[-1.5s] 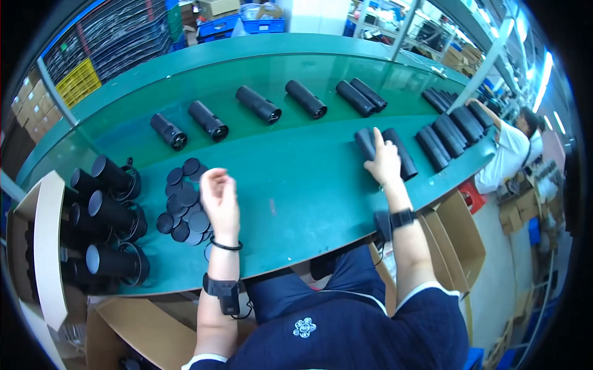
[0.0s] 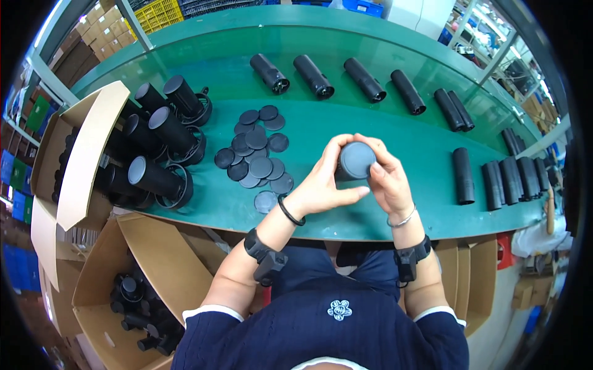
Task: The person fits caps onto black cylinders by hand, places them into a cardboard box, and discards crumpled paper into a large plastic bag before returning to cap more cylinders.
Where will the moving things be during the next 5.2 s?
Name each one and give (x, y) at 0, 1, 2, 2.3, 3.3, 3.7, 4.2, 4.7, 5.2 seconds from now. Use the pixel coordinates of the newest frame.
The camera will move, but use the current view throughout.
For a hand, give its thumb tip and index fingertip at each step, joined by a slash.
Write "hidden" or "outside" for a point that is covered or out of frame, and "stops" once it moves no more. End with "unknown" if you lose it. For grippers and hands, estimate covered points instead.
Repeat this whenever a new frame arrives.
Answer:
black cylinder: (355, 162) (238, 73) (266, 70) stops
black cylinder: (463, 176) (463, 176) (387, 164) (369, 181) (233, 68) (237, 75) (245, 76) stops
left hand: (363, 186)/(354, 139) (263, 136)/(238, 128) (392, 189)/(384, 145) (374, 209)/(374, 162) (250, 134)/(229, 127) (261, 136)/(237, 127) (315, 158)/(317, 149) (421, 277)/(425, 272) (429, 253)/(429, 256)
right hand: (374, 165)/(358, 140) (242, 89)/(249, 68) (381, 187)/(394, 143) (388, 177)/(371, 152) (238, 85)/(235, 65) (251, 85)/(251, 71) (452, 254)/(454, 245) (384, 331)/(389, 327) (396, 300)/(404, 298)

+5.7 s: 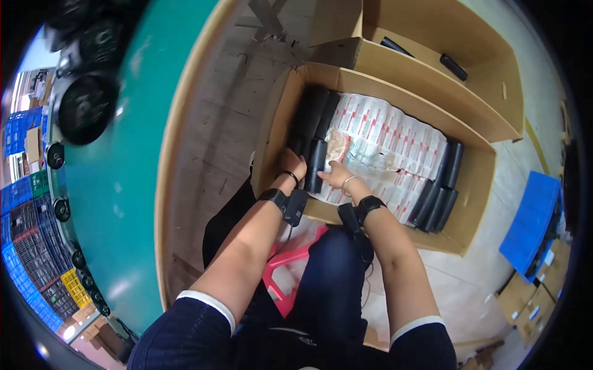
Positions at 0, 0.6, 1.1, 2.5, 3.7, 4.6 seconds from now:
black cylinder: hidden hidden hidden (326, 145) hidden (120, 332)
black cylinder: hidden hidden (320, 144) (345, 134) outside (102, 365)
black cylinder: (316, 166) (317, 169) (341, 145) (363, 134) (90, 353) (82, 304)
left hand: (302, 157)/(291, 151) (312, 165)/(294, 155) (325, 135)/(322, 135) (332, 115)/(341, 117) (88, 352)/(80, 326) (108, 334)/(107, 316)
right hand: (318, 175)/(329, 161) (312, 177)/(323, 171) (336, 151)/(339, 140) (358, 139)/(347, 127) (85, 354)/(79, 300) (66, 289)/(80, 281)

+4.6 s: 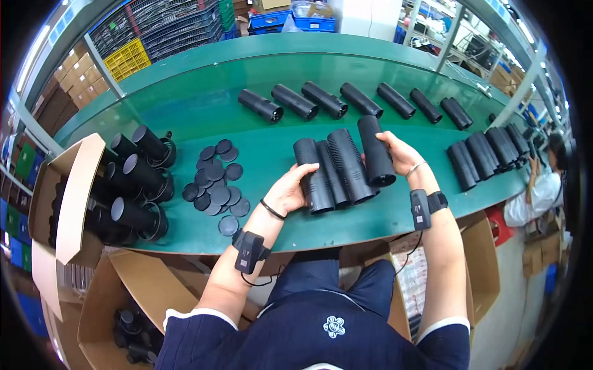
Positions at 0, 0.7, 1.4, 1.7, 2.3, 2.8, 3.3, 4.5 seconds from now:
black cylinder: (313, 176) (317, 175) (307, 182) (300, 177) (298, 175) (298, 192) (282, 142) (261, 99)
black cylinder: (333, 174) (306, 154) (306, 154) (306, 154) (306, 154) (306, 154) (306, 154) (308, 172)
black cylinder: (350, 166) (327, 159) stops
black cylinder: (376, 151) (394, 167) (382, 165) stops
left hand: (316, 162)/(319, 159) (314, 201)/(307, 157) (298, 208)/(294, 166) (285, 192)/(289, 163) (298, 190)/(289, 157) (306, 218)/(302, 186) (285, 155)/(287, 148) (318, 171)/(312, 139)
right hand: (377, 132)/(367, 142) (385, 156)/(392, 140) (308, 175)/(297, 165) (296, 176)/(286, 161) (303, 167)/(294, 156) (318, 208)/(308, 184) (285, 204)/(295, 152) (340, 182)/(335, 172)

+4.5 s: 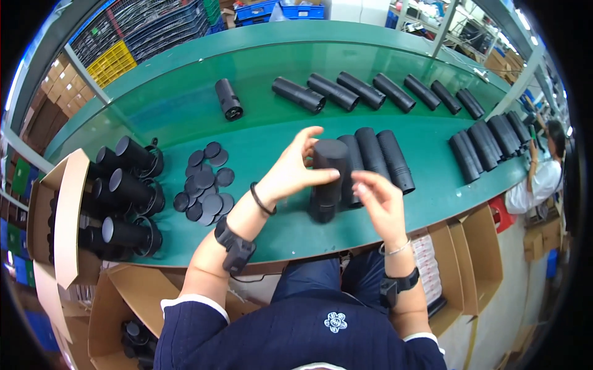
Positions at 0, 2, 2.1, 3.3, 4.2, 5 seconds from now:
black cylinder: (352, 162) (364, 204) (364, 206) (447, 151) (449, 159) (449, 159)
black cylinder: (372, 154) (372, 154) (372, 154) (373, 159) (382, 201) (350, 188)
left hand: (335, 174)/(324, 135) (372, 228)/(370, 184) (372, 228)/(370, 187) (382, 155)/(358, 135) (390, 225)/(384, 179) (352, 207)/(344, 171)
right hand: (361, 186)/(354, 174) (382, 195)/(369, 174) (382, 197)/(369, 176) (444, 174)/(458, 149) (403, 193)/(393, 174) (360, 194)/(354, 167)

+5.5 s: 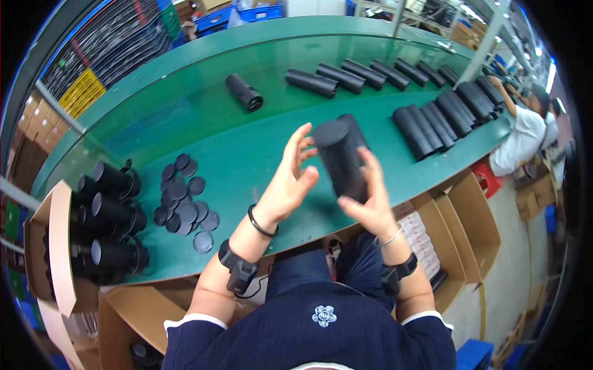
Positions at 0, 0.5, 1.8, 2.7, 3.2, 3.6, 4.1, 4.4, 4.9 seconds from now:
black cylinder: (340, 162) (447, 114) hidden hidden hidden hidden hidden hidden hidden
black cylinder: (354, 129) (356, 149) (342, 156) (336, 169) (326, 178) (277, 178) (240, 179) (244, 198) (234, 184)
round black cap: hidden hidden (345, 153) (338, 166) (350, 173) (321, 172) (269, 140) (224, 172) (224, 179)
left hand: (322, 165)/(309, 128) (364, 140)/(332, 119) (352, 180)/(340, 141) (347, 188)/(339, 147) (345, 189)/(344, 153) (314, 186)/(314, 158) (265, 194)/(244, 157) (262, 208)/(243, 175) (255, 202)/(240, 183)
right hand: (347, 195)/(363, 150) (448, 126)/(456, 115) (363, 162)/(355, 139) (332, 196)/(348, 146) (348, 191)/(348, 150) (326, 186)/(320, 155) (281, 135)/(270, 121) (239, 163)/(235, 158) (266, 196)/(253, 183)

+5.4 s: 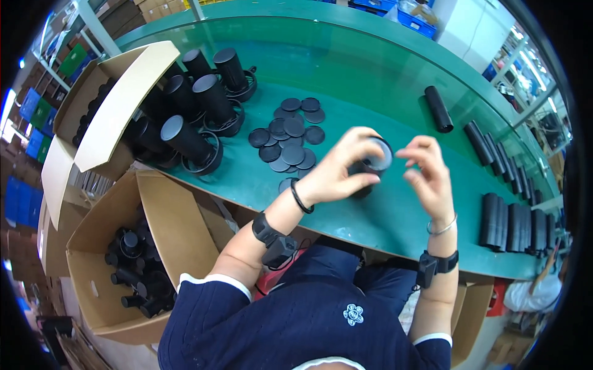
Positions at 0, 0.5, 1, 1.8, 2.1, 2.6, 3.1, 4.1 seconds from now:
black cylinder: (370, 164) (289, 159) (349, 182) (395, 184) (404, 179) (397, 175) (402, 173) (423, 195)
round black cap: (314, 135) (315, 134) (384, 151) (448, 183) (451, 190) (445, 192) (447, 202) (442, 201)
left hand: (370, 180)/(371, 152) (271, 132)/(280, 113) (360, 178)/(368, 151) (407, 203)/(408, 161) (411, 201)/(418, 158) (408, 181)/(408, 143) (410, 193)/(414, 155) (426, 220)/(440, 182)
right hand: (402, 168)/(399, 158) (318, 144)/(322, 123) (385, 167)/(387, 134) (461, 191)/(441, 163) (466, 197)/(451, 170) (461, 198)/(441, 170) (454, 217)/(444, 178) (437, 219)/(448, 187)

